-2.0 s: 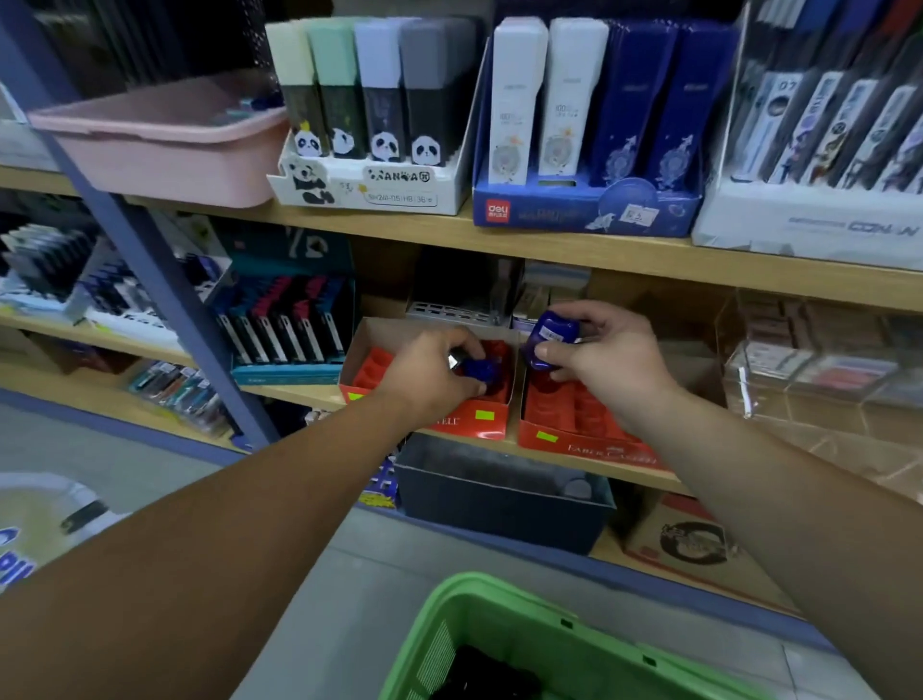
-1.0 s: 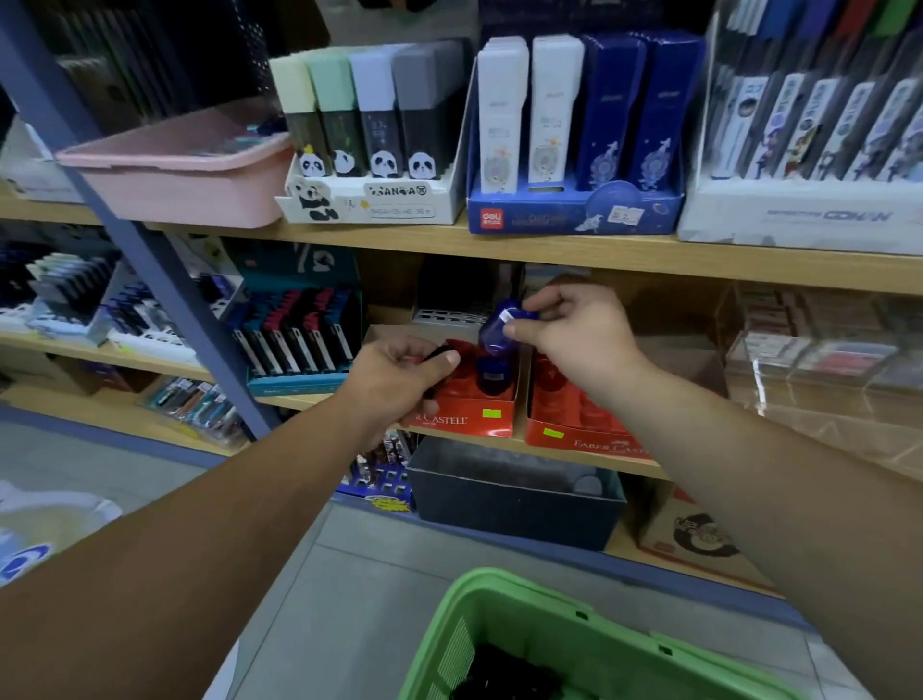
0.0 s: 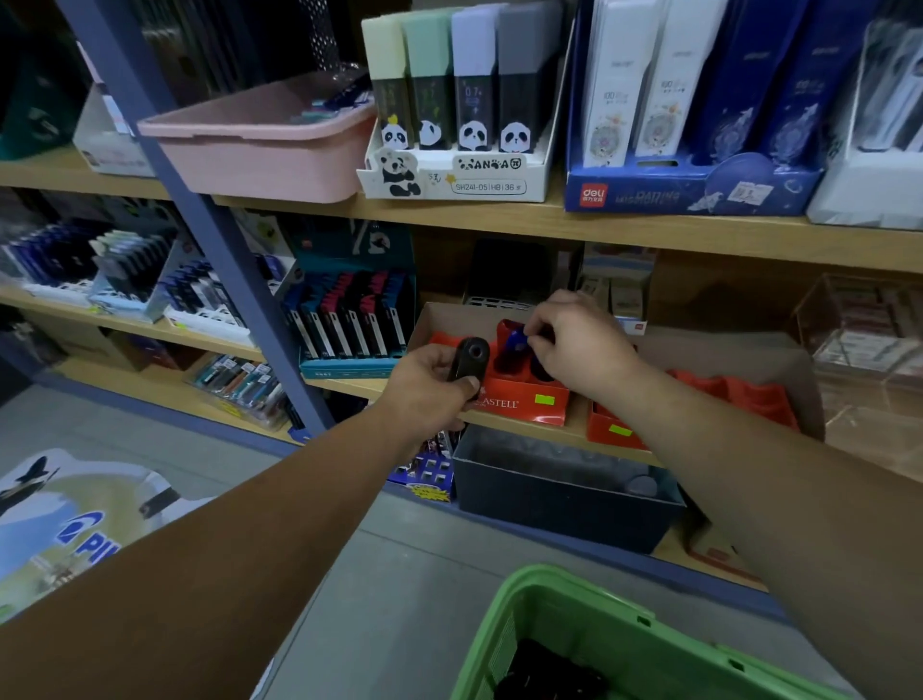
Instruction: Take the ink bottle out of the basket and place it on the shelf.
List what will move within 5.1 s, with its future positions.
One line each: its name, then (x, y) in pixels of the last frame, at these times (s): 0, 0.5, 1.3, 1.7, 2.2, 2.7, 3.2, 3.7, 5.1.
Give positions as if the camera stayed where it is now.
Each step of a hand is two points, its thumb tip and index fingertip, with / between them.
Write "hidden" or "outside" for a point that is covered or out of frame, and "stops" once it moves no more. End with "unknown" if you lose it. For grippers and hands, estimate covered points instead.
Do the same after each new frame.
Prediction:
black ink bottle: (469, 362) (478, 364) (622, 338) (618, 366) stops
left hand: (477, 377)/(475, 359) (482, 374)/(484, 357) (609, 350)/(595, 339) (612, 358)/(619, 331) (580, 377)/(589, 343) (601, 479)/(606, 481) outside outside outside
right hand: (533, 334)/(527, 328) (504, 357)/(499, 330) (646, 365)/(649, 337) (668, 357)/(672, 359) (646, 413)/(656, 409) (648, 506)/(667, 511) outside outside outside

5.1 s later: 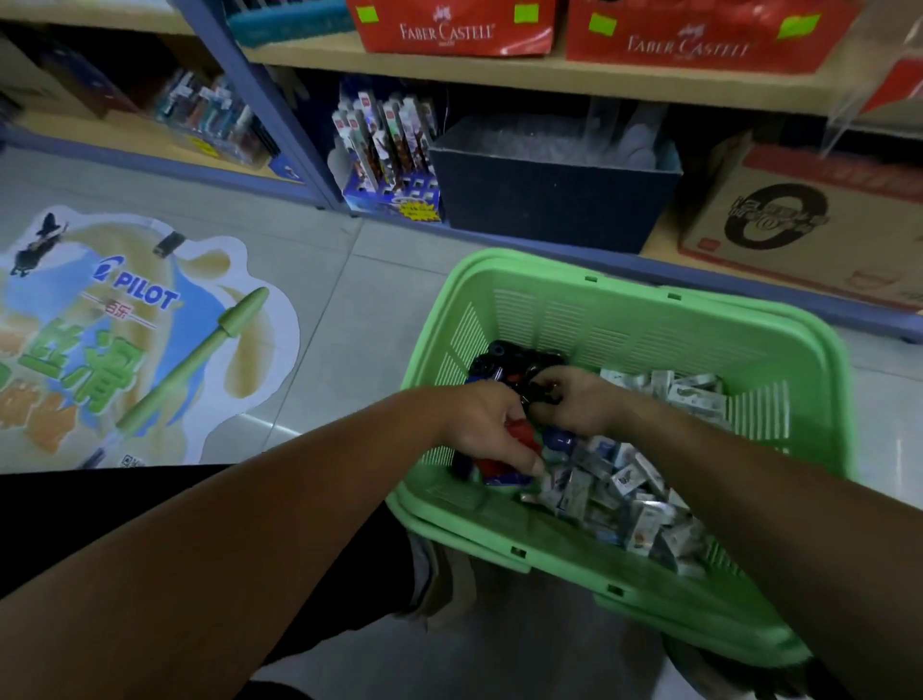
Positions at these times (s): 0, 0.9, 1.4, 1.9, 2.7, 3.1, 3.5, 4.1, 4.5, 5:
red ink bottle: (516, 440) outside outside outside outside outside outside outside outside outside
red ink bottle: (493, 465) outside outside outside outside outside outside outside outside outside
blue ink bottle: (560, 439) outside outside outside outside outside outside outside outside outside
black ink bottle: (541, 391) outside outside outside outside outside outside outside outside outside
left hand: (540, 474)/(514, 450) outside outside outside outside outside outside outside outside outside
right hand: (528, 411)/(531, 400) outside outside outside outside outside outside outside outside outside

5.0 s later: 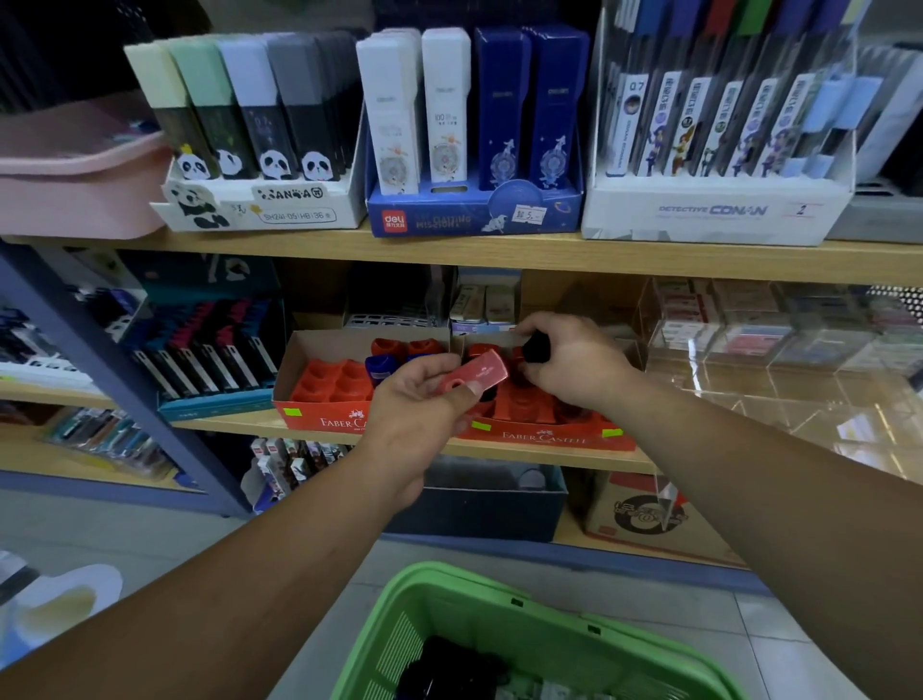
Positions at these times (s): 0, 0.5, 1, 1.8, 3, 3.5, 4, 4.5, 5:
red ink bottle: (476, 374) (519, 366) (559, 346) hidden hidden hidden (569, 364) stops
blue ink bottle: (604, 407) (609, 412) (559, 418) (394, 385) hidden hidden (347, 360) stops
black ink bottle: (537, 348) (581, 345) (620, 338) (521, 330) (344, 333) (379, 361) (407, 383) hidden hidden
left hand: (480, 387)/(463, 359) (535, 381)/(506, 355) (567, 424)/(563, 388) (398, 392)/(375, 363) (338, 356)/(338, 316) (384, 360)/(372, 331) (416, 387)/(425, 369) (385, 438)/(398, 405) outside
right hand: (521, 363)/(514, 328) (534, 348)/(535, 343) (574, 331)/(585, 321) (499, 348)/(499, 305) (348, 326)/(360, 302) (404, 390)/(427, 313) (418, 401)/(434, 322) (427, 464)/(440, 410) outside

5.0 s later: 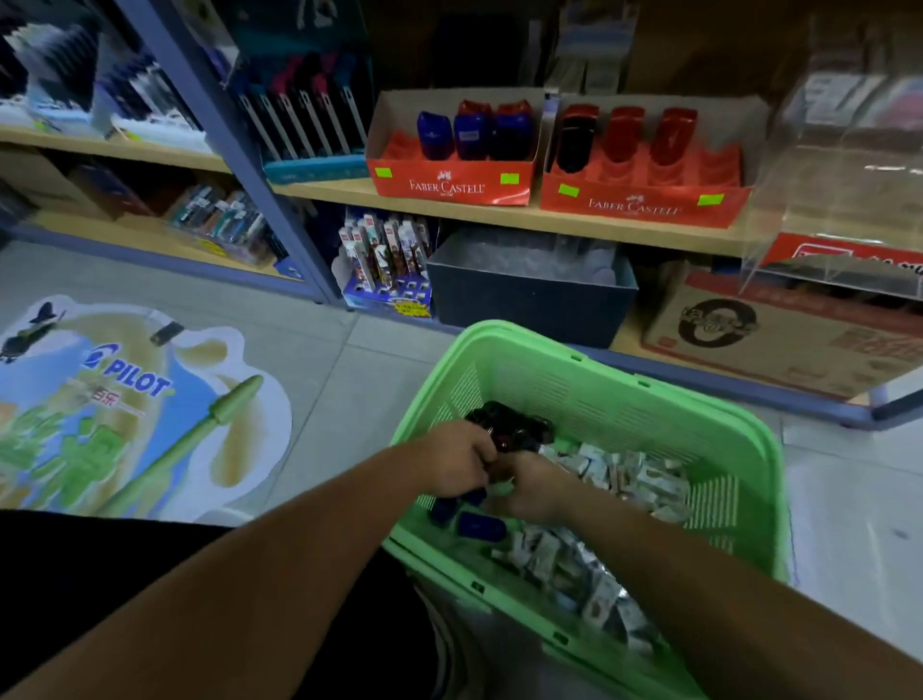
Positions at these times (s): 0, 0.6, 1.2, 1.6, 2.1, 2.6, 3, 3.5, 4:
black ink bottle: hidden hidden hidden hidden (510, 494) (518, 493) (525, 493) (511, 413) (460, 173)
black ink bottle: hidden hidden hidden hidden hidden (558, 456) (561, 453) (542, 403) (524, 153)
blue ink bottle: (480, 527) (478, 524) (550, 433) (537, 427) (566, 433) (589, 450) (589, 457) (578, 407) (582, 157)
left hand: (474, 473)/(488, 464) (462, 479)/(481, 452) (486, 468)/(502, 400) (510, 474)/(507, 408) (505, 471)/(502, 446) (523, 479)/(524, 456) (515, 504)/(516, 476) (529, 437)/(516, 422) (496, 194)/(467, 162)
right hand: (488, 508)/(490, 494) (483, 537)/(481, 517) (534, 447)/(546, 434) (524, 452)/(523, 433) (530, 427)/(545, 440) (556, 434)/(565, 444) (553, 453)/(567, 446) (534, 401)/(539, 389) (522, 171)/(526, 152)

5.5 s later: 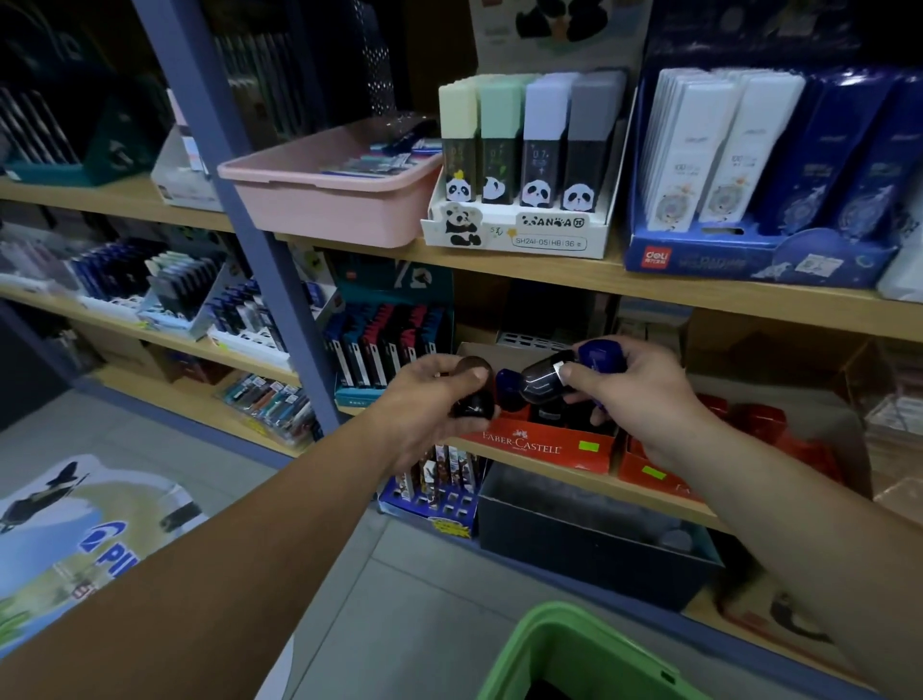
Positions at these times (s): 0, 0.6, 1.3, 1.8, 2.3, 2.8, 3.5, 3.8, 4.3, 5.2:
black ink bottle: (472, 390) (512, 394) hidden hidden hidden hidden hidden hidden hidden hidden
black ink bottle: (545, 378) (560, 374) (477, 381) (474, 387) stops
blue ink bottle: (600, 357) (612, 353) (500, 358) (507, 345) (641, 394) (772, 387) (670, 404) (642, 424) (634, 420) (634, 420)
left hand: (482, 376)/(478, 376) (505, 400)/(516, 380) (445, 413)/(434, 378) (457, 396)/(457, 364) (631, 406)/(621, 393) (638, 426)/(657, 408) (625, 456)/(627, 414) (635, 457)/(626, 419) (591, 514)/(596, 487) outside
right hand: (564, 369)/(575, 345) (579, 359)/(589, 334) (469, 372)/(477, 359) (469, 368)/(479, 345) (649, 411)/(647, 389) (790, 398)/(806, 387) (689, 410)/(706, 386) (657, 438)/(659, 412) (638, 460)/(644, 396) outside

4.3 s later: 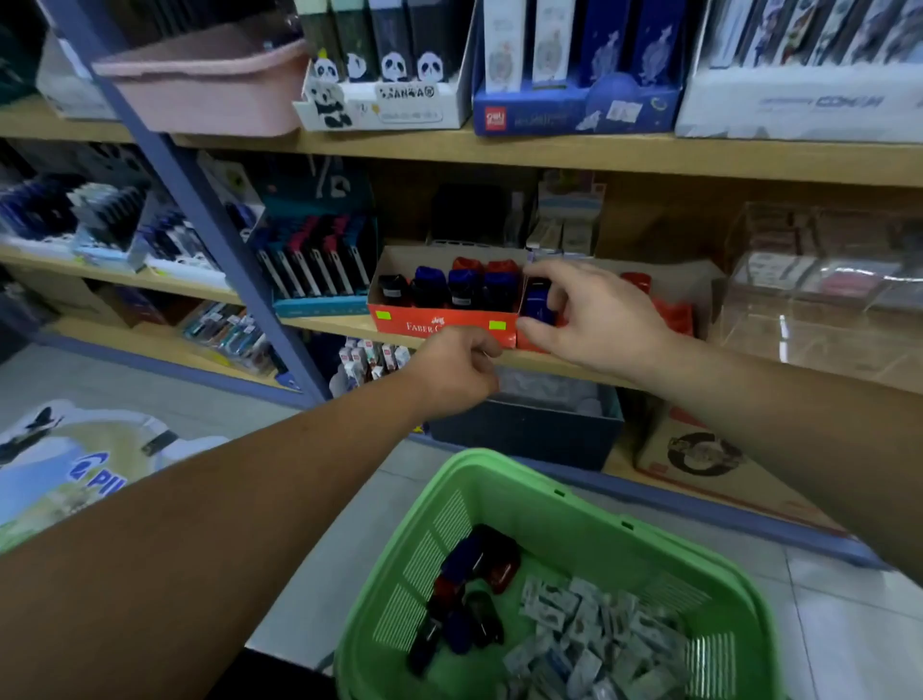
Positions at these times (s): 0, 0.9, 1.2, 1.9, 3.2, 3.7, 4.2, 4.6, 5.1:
blue ink bottle: hidden (456, 612) (461, 608) (544, 575) (536, 598) (557, 605) (540, 602) (549, 555) (573, 382)
black ink bottle: hidden hidden hidden (534, 609) (545, 613) (569, 619) (561, 620) (587, 549) (645, 388)
black and red ink bottles: hidden hidden hidden (503, 560) (511, 576) (508, 569) (502, 585) (490, 564) (467, 456)
left hand: (491, 376)/(498, 356) (427, 642)/(451, 601) (449, 643)/(451, 595) (497, 589)/(476, 534) (500, 590)/(504, 566) (520, 585)/(497, 564) (505, 598)/(499, 599) (528, 529)/(524, 513) (550, 418)/(574, 362)
right hand: (518, 319)/(527, 268) (447, 643)/(470, 597) (473, 634)/(473, 605) (519, 575)/(536, 574) (525, 584)/(522, 584) (548, 590)/(547, 586) (523, 580)/(537, 584) (524, 531)/(550, 526) (567, 355)/(579, 353)

